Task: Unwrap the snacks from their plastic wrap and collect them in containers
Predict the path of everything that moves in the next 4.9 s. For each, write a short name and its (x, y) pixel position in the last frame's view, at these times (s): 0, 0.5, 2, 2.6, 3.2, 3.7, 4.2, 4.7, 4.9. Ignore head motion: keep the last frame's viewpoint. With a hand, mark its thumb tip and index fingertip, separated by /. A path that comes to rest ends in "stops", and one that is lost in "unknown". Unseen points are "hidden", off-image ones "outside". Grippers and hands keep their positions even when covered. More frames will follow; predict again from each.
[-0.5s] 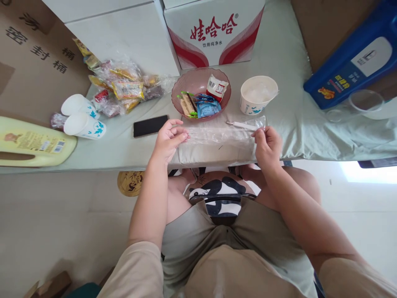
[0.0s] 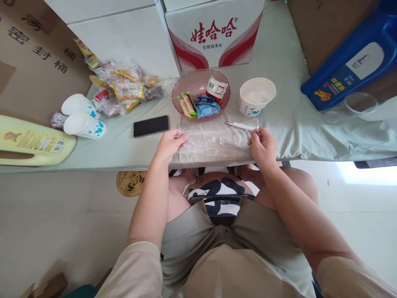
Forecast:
clear plastic wrap sheet: (216, 141) (214, 140) (216, 141) (215, 143) (212, 142) (215, 157) (213, 164) (212, 158) (210, 159)
left hand: (189, 136)/(184, 137) (188, 135)/(184, 138) (189, 139)/(188, 140) (187, 138)/(188, 134) (186, 137)/(188, 130) (195, 142)/(198, 137) (204, 142)/(202, 136) (200, 134)/(196, 129) (202, 135)/(198, 130)
right hand: (252, 135)/(251, 136) (250, 139)/(249, 136) (249, 139)/(247, 137) (244, 142)/(244, 134) (241, 146)/(235, 135) (230, 147)/(225, 143) (212, 162)/(206, 140) (217, 148)/(217, 140) (213, 152)/(212, 147)

